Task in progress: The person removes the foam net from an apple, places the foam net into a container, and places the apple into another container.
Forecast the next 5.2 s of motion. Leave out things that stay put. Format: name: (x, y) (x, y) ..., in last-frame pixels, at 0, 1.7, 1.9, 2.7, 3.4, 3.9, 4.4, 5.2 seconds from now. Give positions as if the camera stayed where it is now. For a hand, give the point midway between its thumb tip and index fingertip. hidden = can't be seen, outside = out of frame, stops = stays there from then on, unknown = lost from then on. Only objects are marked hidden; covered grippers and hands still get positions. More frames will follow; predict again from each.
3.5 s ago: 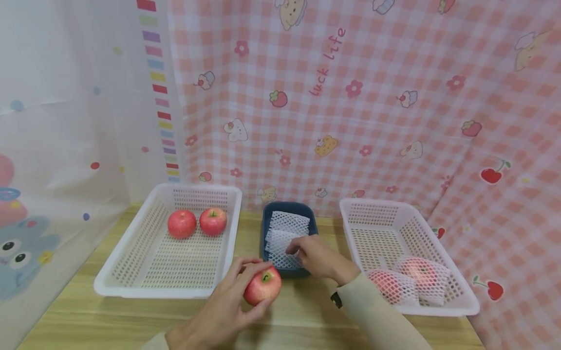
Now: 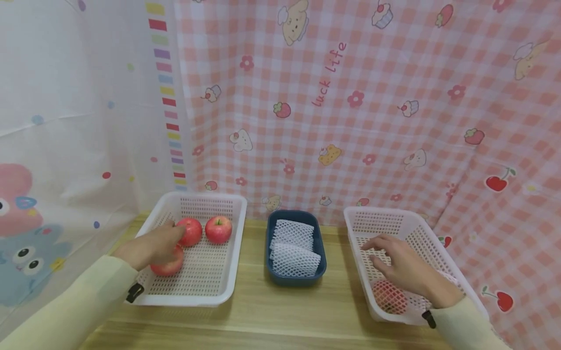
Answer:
red apple: (427, 284) (427, 284) (427, 284) (418, 275) (405, 269) (401, 266) (402, 268) (399, 263)
white foam net: (449, 279) (449, 279) (449, 279) (412, 274) (395, 265) (391, 261) (391, 263) (392, 258)
right hand: (360, 250) (416, 267) (417, 268) (400, 265) (396, 264) (399, 268) (402, 271) (389, 258)

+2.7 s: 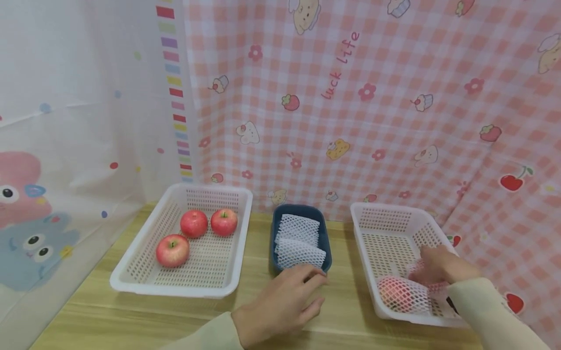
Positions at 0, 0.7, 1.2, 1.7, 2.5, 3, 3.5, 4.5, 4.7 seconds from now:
red apple: (425, 275) (413, 269) (409, 266) (409, 267) (406, 262) (402, 250) (395, 241) (371, 241) (365, 245)
white foam net: (425, 277) (408, 267) (403, 264) (404, 266) (404, 261) (401, 250) (395, 241) (370, 242) (365, 247)
left hand: (324, 285) (374, 305) (378, 313) (377, 312) (376, 310) (375, 311) (374, 310) (364, 309) (358, 310)
right hand: (407, 263) (402, 263) (405, 267) (409, 270) (395, 256) (392, 249) (386, 242) (364, 242) (358, 245)

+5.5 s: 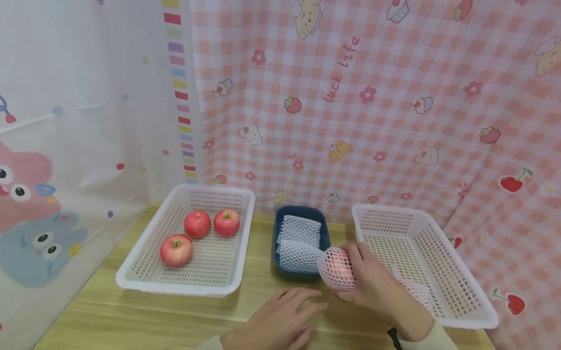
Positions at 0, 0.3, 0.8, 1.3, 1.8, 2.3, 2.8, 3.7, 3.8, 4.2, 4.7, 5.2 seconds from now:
red apple: (339, 268) (328, 278) (307, 296) (298, 306) (299, 310) (299, 310) (300, 309) (301, 305) (301, 305) (300, 304) (297, 305) (292, 305)
white foam net: (336, 268) (325, 278) (305, 296) (297, 306) (297, 310) (297, 310) (299, 309) (299, 305) (299, 305) (300, 304) (301, 307) (303, 311)
left hand: (316, 310) (302, 306) (284, 299) (277, 295) (278, 295) (278, 294) (278, 291) (280, 291) (281, 290) (284, 291) (291, 297) (297, 302)
right hand: (332, 267) (323, 276) (304, 293) (295, 303) (293, 309) (294, 305) (297, 303) (295, 300) (295, 299) (295, 298) stops

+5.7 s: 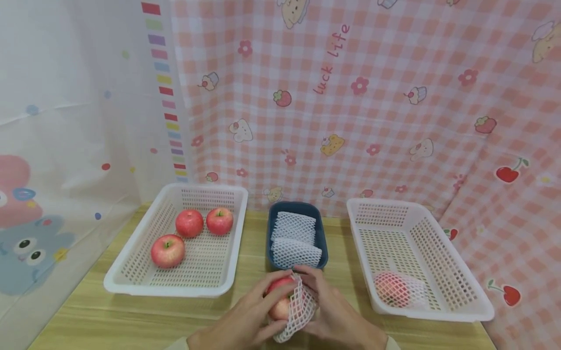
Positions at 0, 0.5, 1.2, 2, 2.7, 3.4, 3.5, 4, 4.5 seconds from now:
red apple: (282, 298) (275, 292) (268, 284) (250, 271) (240, 259) (229, 249) (229, 248) (230, 244) (223, 238)
white foam net: (299, 307) (296, 297) (295, 280) (296, 253) (296, 237) stops
left hand: (292, 298) (286, 288) (281, 279) (263, 264) (250, 252) (241, 240) (241, 239) (242, 235) (235, 228)
right hand: (292, 289) (300, 292) (304, 271) (310, 249) (306, 230) (300, 230) (298, 236) (289, 246) (290, 246)

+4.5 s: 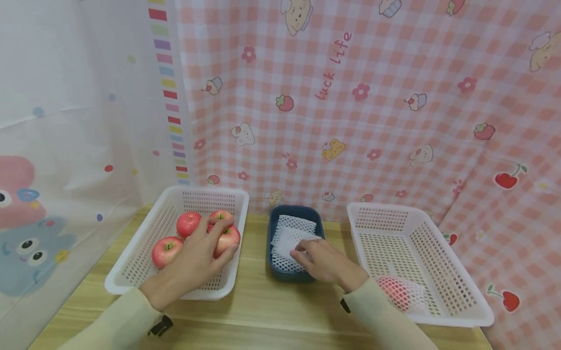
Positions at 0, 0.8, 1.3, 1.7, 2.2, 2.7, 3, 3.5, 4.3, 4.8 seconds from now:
red apple: (225, 240) (218, 237) (217, 241) (216, 244) (211, 247) (204, 252) stops
white foam net: (401, 295) (401, 295) (401, 295) (401, 295) (401, 295) (401, 295) (401, 295) (401, 295) (401, 295) (390, 290)
left hand: (236, 231) (226, 229) (228, 232) (227, 233) (221, 241) (222, 234) (229, 231) (248, 241) (293, 272) (330, 287)
right hand: (291, 249) (301, 243) (313, 245) (321, 245) (331, 245) (337, 245) (341, 246) (353, 249) (375, 278) (376, 286)

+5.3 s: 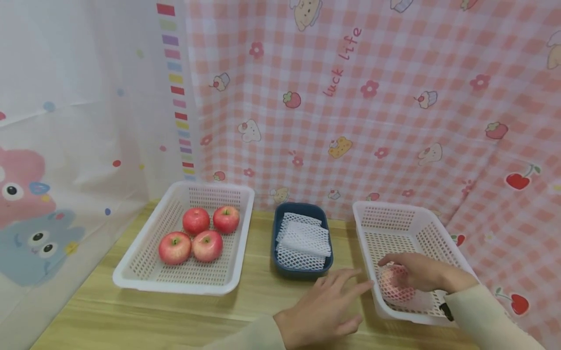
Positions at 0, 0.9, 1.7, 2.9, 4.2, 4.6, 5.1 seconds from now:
red apple: (396, 283) (398, 279) (396, 272) (394, 254) (331, 283) (311, 296) (296, 302)
white foam net: (398, 286) (399, 282) (394, 274) (387, 254) (318, 284) (302, 293) (289, 296)
left hand: (363, 293) (383, 288) (384, 286) (375, 287) (304, 288) (288, 287) (276, 288)
right hand: (381, 269) (387, 277) (383, 269) (377, 252) (324, 276) (307, 289) (293, 294)

